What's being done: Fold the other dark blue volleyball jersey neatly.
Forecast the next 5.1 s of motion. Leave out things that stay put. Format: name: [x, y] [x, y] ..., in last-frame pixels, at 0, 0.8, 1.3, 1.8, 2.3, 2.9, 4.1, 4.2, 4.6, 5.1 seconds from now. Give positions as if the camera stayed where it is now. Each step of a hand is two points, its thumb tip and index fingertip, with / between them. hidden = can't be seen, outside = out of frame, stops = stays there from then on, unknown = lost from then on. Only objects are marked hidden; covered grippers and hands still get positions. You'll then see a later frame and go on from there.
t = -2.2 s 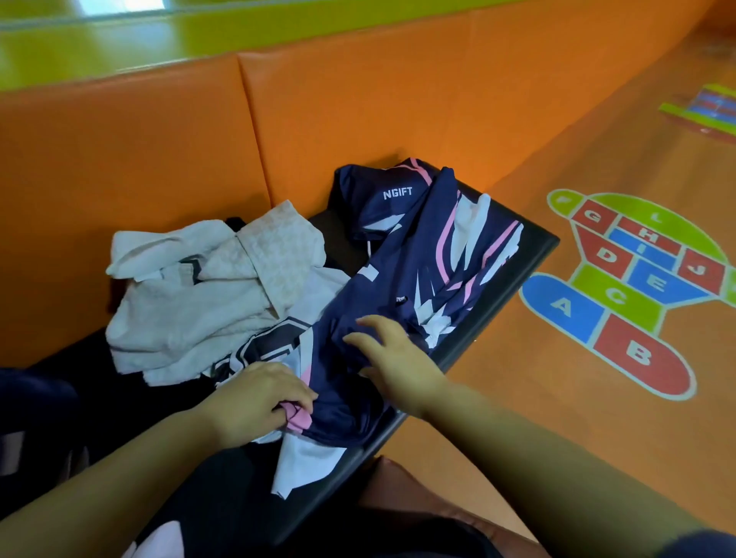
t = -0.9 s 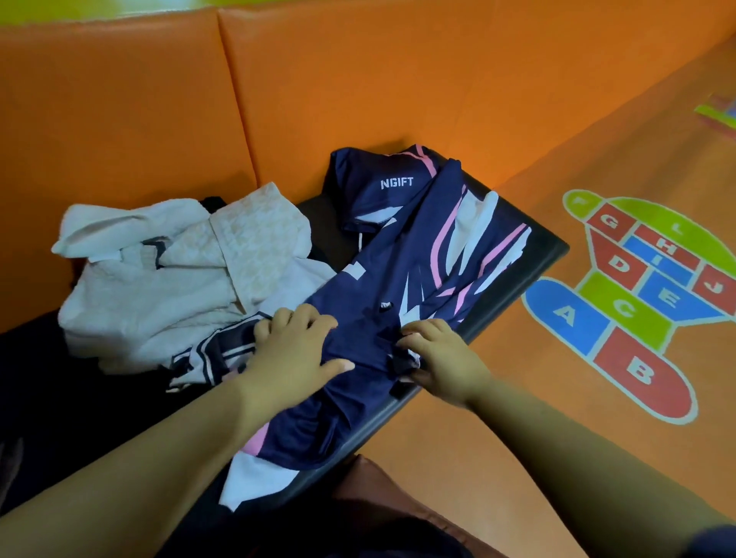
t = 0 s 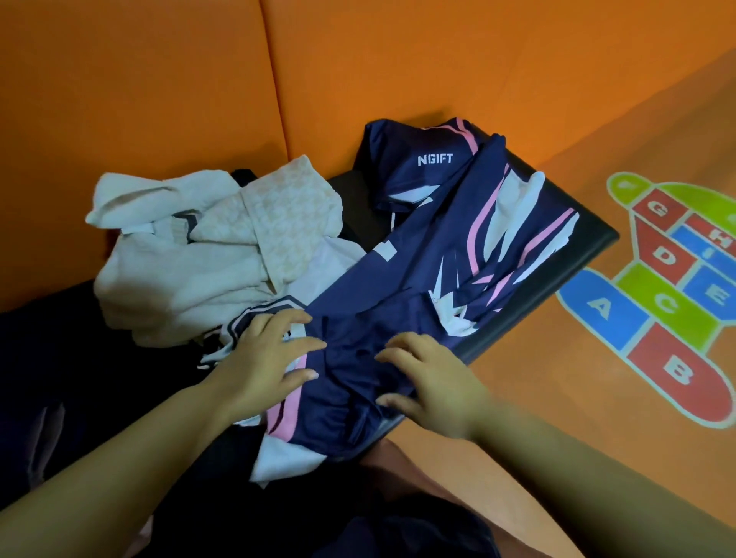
dark blue volleyball jersey with pink collar: [403, 288] [395, 296] [427, 291] [482, 269] [476, 261] [487, 237] [497, 228] [501, 226] [521, 220] [577, 178]
left hand: [315, 373]/[322, 351] [291, 367]/[302, 368] [326, 388]/[347, 339] [429, 289]/[420, 280] [470, 212]/[475, 196] [506, 134]/[503, 113] [422, 290]/[436, 255] [421, 278]/[440, 256] [455, 240]/[471, 241] [520, 156]/[540, 158]
right hand: [379, 398]/[380, 358] [367, 449]/[350, 391] [416, 388]/[402, 385] [495, 319]/[475, 313] [534, 232]/[516, 236] [586, 172]/[585, 172] [525, 273]/[507, 269] [535, 270]/[519, 267] [502, 297]/[512, 258] [669, 198]/[627, 181]

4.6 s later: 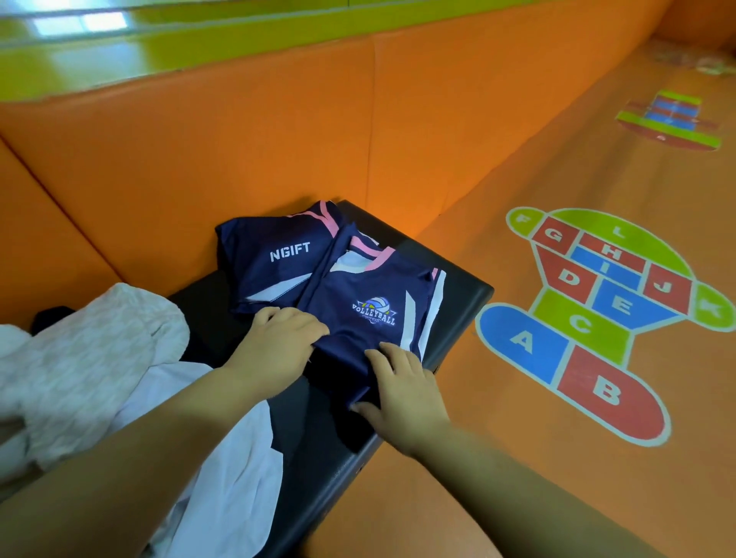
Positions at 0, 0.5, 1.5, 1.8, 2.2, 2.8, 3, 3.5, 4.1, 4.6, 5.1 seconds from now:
dark blue volleyball jersey with pink collar: [366, 311] [385, 275] [322, 221] [320, 365] [333, 368] [326, 344] [328, 342] [333, 342] [342, 331] [357, 321] [356, 330]
left hand: [297, 348]/[319, 343] [322, 263]/[345, 260] [248, 246]/[264, 230] [260, 424]/[264, 427] [276, 380]/[265, 383] [284, 331]/[280, 307] [292, 363]/[277, 333] [294, 351]/[264, 367] [314, 346]/[304, 326] [336, 360]/[329, 345] [324, 382]/[324, 343]
right hand: [359, 400]/[368, 351] [472, 282]/[434, 269] [409, 253]/[397, 253] [388, 411]/[380, 412] [387, 372]/[384, 364] [365, 305]/[369, 282] [367, 351]/[377, 320] [371, 351]/[410, 340] [394, 324]/[392, 299] [404, 290]/[409, 267] [372, 314]/[363, 286]

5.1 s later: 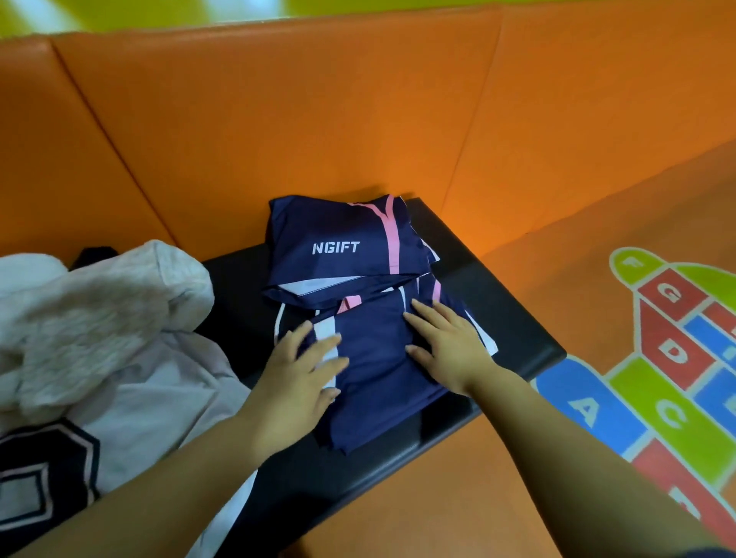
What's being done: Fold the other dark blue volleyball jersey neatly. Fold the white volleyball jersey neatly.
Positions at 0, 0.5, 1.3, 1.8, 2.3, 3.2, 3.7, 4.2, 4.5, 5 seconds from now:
dark blue volleyball jersey with pink collar: [379, 357] [353, 380] stops
white number 6 jersey with red trim: [138, 420] [138, 420] [72, 493] outside outside outside outside outside outside outside
left hand: [328, 402]/[341, 360] [266, 401]/[269, 374] outside outside outside unknown
right hand: [405, 342]/[405, 306] [363, 338]/[364, 316] outside/[65, 510] outside/[17, 532] outside unknown

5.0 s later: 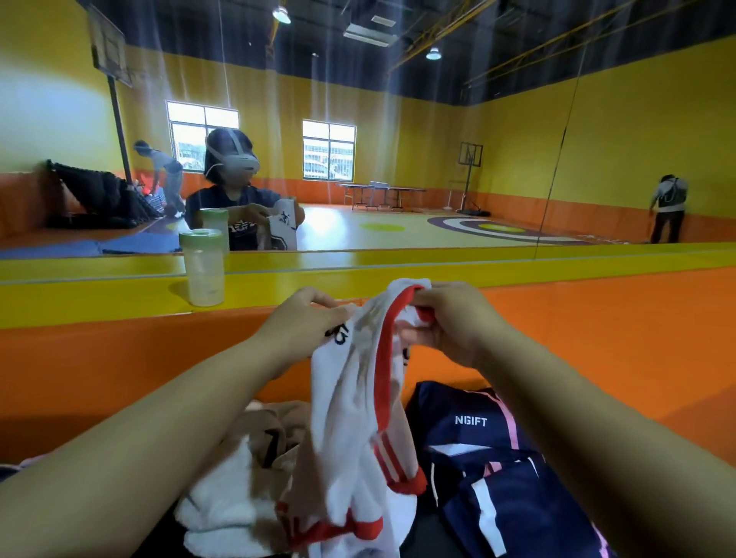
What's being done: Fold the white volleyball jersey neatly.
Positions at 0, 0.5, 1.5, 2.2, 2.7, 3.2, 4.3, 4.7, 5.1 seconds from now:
white number 6 jersey with red trim: [354, 426] [375, 436] [377, 391] [377, 278] [364, 226] [354, 273] hidden outside outside
left hand: [357, 303]/[341, 310] [353, 342]/[344, 350] [270, 242]/[274, 255] [253, 35]/[252, 53] outside unknown
right hand: [399, 304]/[392, 303] [389, 271]/[402, 274] [471, 214]/[483, 236] [540, 38]/[548, 60] outside outside [598, 261]/[640, 361] [491, 422]/[457, 406] [437, 461]/[432, 445]

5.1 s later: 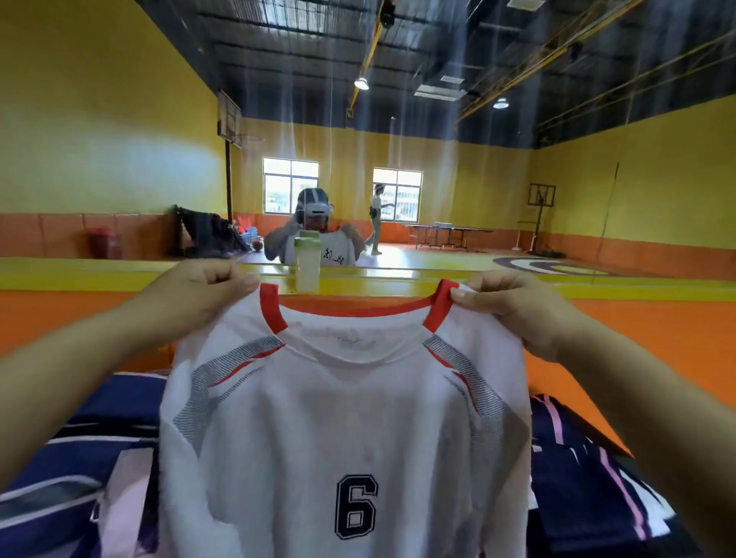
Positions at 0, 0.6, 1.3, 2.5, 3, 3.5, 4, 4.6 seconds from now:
white number 6 jersey with red trim: [351, 466] [344, 501] [348, 522] outside outside outside outside outside
left hand: [271, 278]/[259, 302] [319, 330]/[309, 351] [343, 360]/[359, 379] [437, 361]/[423, 345] [388, 330]/[406, 317] [331, 392]/[343, 368] [300, 397]/[318, 370] [320, 352]/[317, 348]
right hand: [452, 298]/[453, 305] [377, 336]/[395, 351] [349, 364]/[342, 377] [425, 489]/[462, 405] [406, 520]/[435, 461] [431, 509]/[418, 527] [405, 478]/[414, 497] [478, 430]/[476, 440]

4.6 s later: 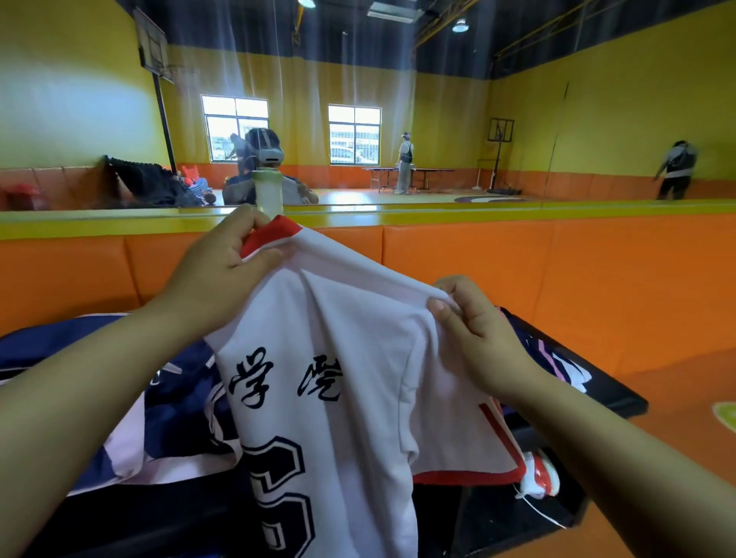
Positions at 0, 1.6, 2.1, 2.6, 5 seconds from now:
white number 6 jersey with red trim: [339, 408] [624, 472] [611, 441] [640, 427] [398, 324]
left hand: [290, 244]/[287, 241] [677, 317]/[681, 324] unknown
right hand: [429, 300]/[427, 305] outside outside/[708, 409] [703, 388]/outside [364, 379]/[365, 380]

